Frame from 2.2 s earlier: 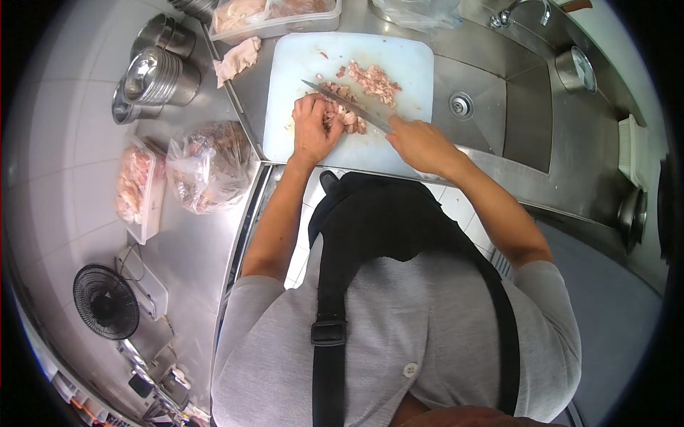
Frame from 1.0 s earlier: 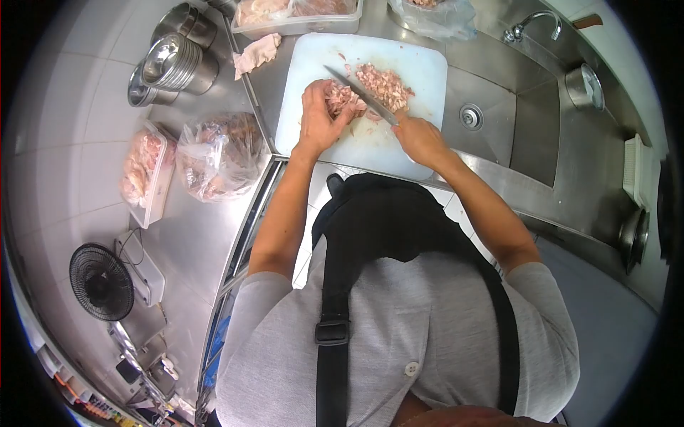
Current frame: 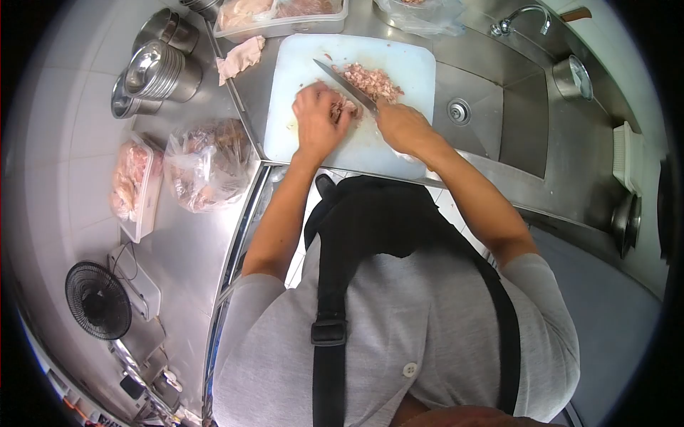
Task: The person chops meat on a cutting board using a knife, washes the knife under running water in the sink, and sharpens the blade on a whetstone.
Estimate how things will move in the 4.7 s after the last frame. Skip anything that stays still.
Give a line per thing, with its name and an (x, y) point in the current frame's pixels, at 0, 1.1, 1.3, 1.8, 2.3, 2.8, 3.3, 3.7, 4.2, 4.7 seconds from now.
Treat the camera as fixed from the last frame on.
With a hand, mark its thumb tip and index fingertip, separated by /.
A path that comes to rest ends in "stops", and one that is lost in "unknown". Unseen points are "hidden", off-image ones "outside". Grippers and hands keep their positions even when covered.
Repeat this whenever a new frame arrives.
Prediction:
large knife with cloth-wrapped orange handle: (361, 98) (353, 103) (351, 101) (353, 99) (337, 92) (338, 99) (356, 110) (347, 102) (333, 97) (352, 112)
left hand: (348, 111)/(338, 98) (337, 107)/(328, 94) (335, 104)/(328, 93) (332, 102)/(328, 97) (326, 104)/(324, 97) (326, 105)/(324, 98) (326, 107)/(324, 102) (328, 107)/(325, 103) (327, 108)/(325, 103) (333, 117)/(326, 109)
right hand: (379, 118)/(383, 112) (382, 127)/(382, 123) (376, 122)/(377, 120) (381, 117)/(381, 115) (360, 105)/(361, 101) (365, 116)/(366, 114) (386, 127)/(385, 124) (373, 119)/(373, 112) (362, 119)/(360, 111) (383, 130)/(380, 124)

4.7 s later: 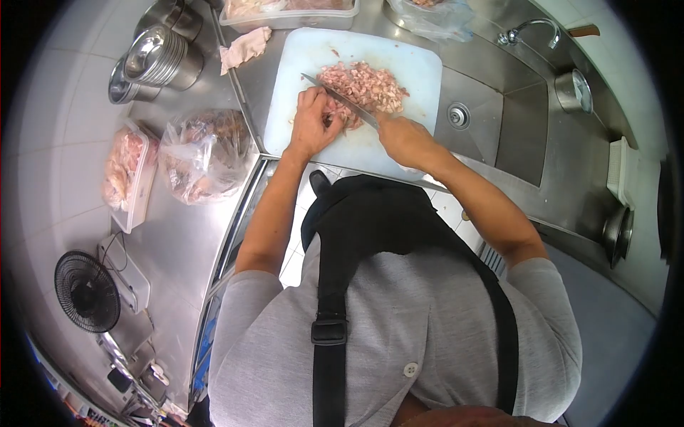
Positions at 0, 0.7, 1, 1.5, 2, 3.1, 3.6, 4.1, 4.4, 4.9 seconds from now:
large knife with cloth-wrapped orange handle: (358, 110) (356, 97) (343, 97) (349, 106) (347, 102) (325, 94) (326, 99) (366, 91) (362, 84) (362, 98)
left hand: (338, 115)/(332, 105) (344, 110)/(338, 103) (340, 113)/(336, 107) (334, 113)/(328, 109) (333, 111)/(329, 107) (325, 116)/(322, 108) (327, 118)/(322, 109) (334, 110)/(317, 90) (313, 98)/(313, 92) (343, 117)/(336, 105)
right hand: (388, 130)/(384, 125) (382, 112)/(380, 106) (371, 116)/(369, 111) (374, 127)/(373, 118) (374, 122)/(374, 116) (351, 111)/(350, 104) (354, 119)/(354, 115) (388, 110)/(390, 105) (387, 113)/(389, 107) (383, 120)/(385, 109)

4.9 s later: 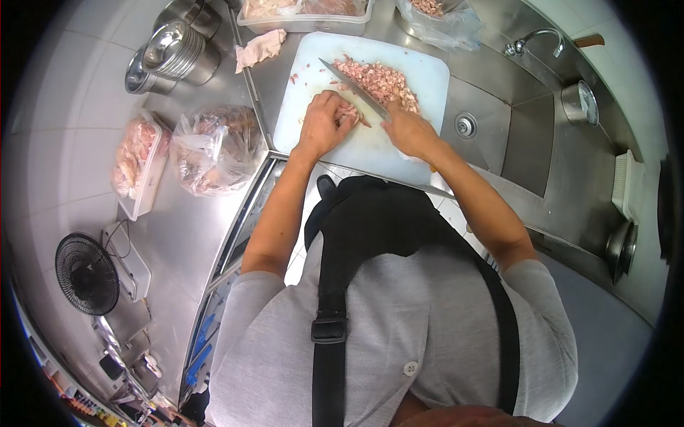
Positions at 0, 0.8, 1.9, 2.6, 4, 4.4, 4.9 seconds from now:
large knife with cloth-wrapped orange handle: (370, 100) (382, 114) (364, 113) (358, 110) (356, 119) (337, 108) (332, 109)
left hand: (351, 118)/(345, 106) (355, 126)/(347, 108) (349, 125)/(341, 113) (344, 125)/(339, 111) (333, 118)/(331, 115) stops
right hand: (390, 122)/(392, 113) (400, 139)/(402, 125) (387, 135)/(392, 129) (380, 131)/(383, 123) (377, 137)/(380, 132) (358, 126)/(361, 120) (357, 127)/(357, 123)

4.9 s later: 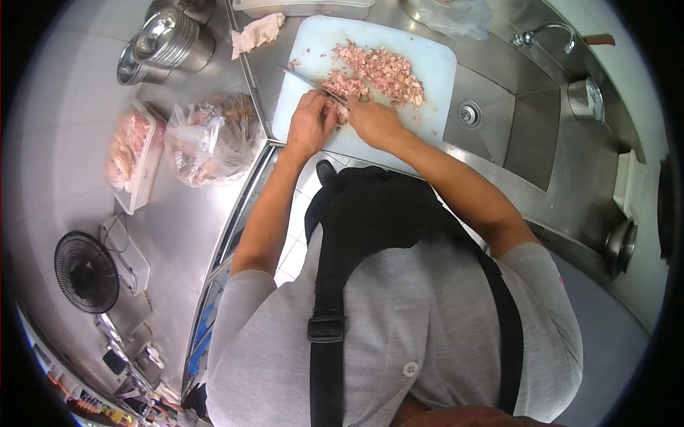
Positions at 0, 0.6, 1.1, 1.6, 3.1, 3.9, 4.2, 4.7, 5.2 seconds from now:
large knife with cloth-wrapped orange handle: (333, 96) (366, 98) (361, 99) (366, 107) (355, 102) (353, 90) (360, 97) (347, 94) (355, 110)
left hand: (334, 111)/(329, 106) (352, 112)/(343, 103) (351, 108)/(346, 101) (348, 107)/(343, 103) (318, 94)/(321, 83) (336, 95)/(336, 92) (340, 103)/(335, 95) (344, 116)/(337, 103) (342, 115)/(337, 109)
right hand: (360, 115)/(360, 111) (389, 120)/(394, 115) (379, 124)/(383, 118) (386, 129)/(388, 123) (374, 121)/(378, 118) (375, 110)/(377, 104) (382, 120)/(386, 113) (374, 116)/(373, 110) (382, 136)/(382, 129)

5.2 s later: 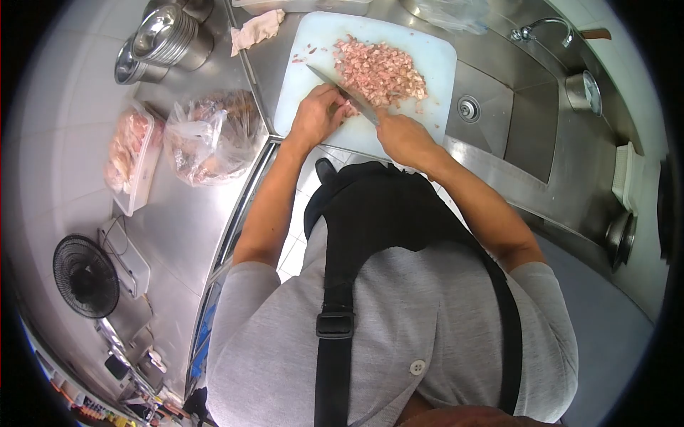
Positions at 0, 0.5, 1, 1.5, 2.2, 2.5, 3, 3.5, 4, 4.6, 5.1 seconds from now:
large knife with cloth-wrapped orange handle: (358, 104) (353, 95) (341, 97) (347, 105) (340, 102) (354, 80) (413, 86) (410, 70) (417, 76) (453, 109) (418, 114)
pile of chopped pink meat: (376, 74) (375, 72) (375, 74) (374, 74) (374, 74) (379, 70) (378, 74) (382, 73) (380, 76) (389, 70) (377, 57)
left hand: (346, 109)/(340, 103) (341, 106)/(338, 102) (340, 109)/(337, 103) (343, 114)/(334, 107) (341, 116)/(337, 111) (339, 122)/(331, 102) (363, 89)/(325, 52) (392, 120)/(355, 68) (446, 124)/(441, 85) (414, 117)/(379, 59) (404, 70)/(394, 55)
right hand: (386, 129)/(385, 122) (381, 116)/(380, 110) (368, 117)/(366, 109) (375, 126)/(372, 121) (365, 121)/(363, 118) (375, 102)/(378, 95) (424, 105)/(432, 95) (431, 109)/(435, 87) (447, 117)/(459, 98) (468, 138)/(464, 135) (430, 135)/(429, 129)

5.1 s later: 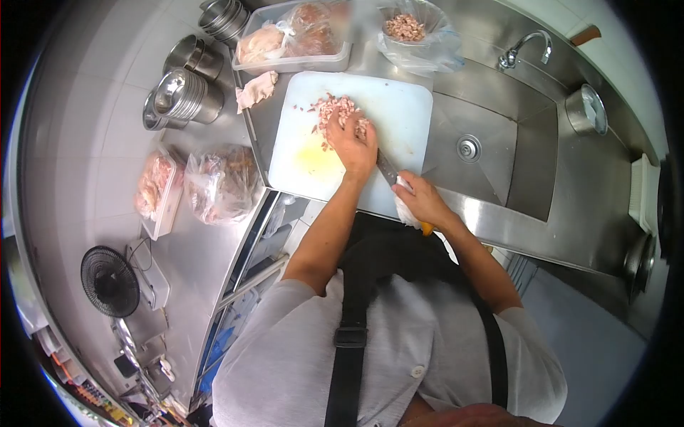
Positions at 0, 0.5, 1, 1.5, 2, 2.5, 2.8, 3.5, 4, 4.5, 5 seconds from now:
large knife with cloth-wrapped orange handle: (386, 168) (408, 140) (494, 101) (420, 120) (369, 127) (405, 187) (361, 186) (414, 80) (447, 146) (345, 174) (390, 202)
pile of chopped pink meat: (339, 120) (348, 110) (339, 93) (346, 124) (339, 133) (349, 156) (349, 154) (393, 17) (418, 28) hidden hidden
left hand: (371, 125)/(360, 112) (377, 82)/(370, 73) (397, 2)/outside (319, 98)/(314, 91) (315, 125)/(308, 110) (359, 160)/(356, 133) (363, 152)/(356, 132) (398, 14)/(389, 7) (359, 25)/(365, 32) (310, 140)/(303, 124) (334, 165)/(316, 137)
right hand: (395, 188)/(399, 181) (420, 165)/(424, 159) (507, 128)/(501, 133) (430, 148)/(430, 131) (395, 156)/(391, 138) (399, 219)/(408, 201) (360, 210)/(373, 194) (418, 105)/(424, 89) (456, 178)/(458, 160) (367, 201)/(369, 179) (387, 229)/(392, 215)

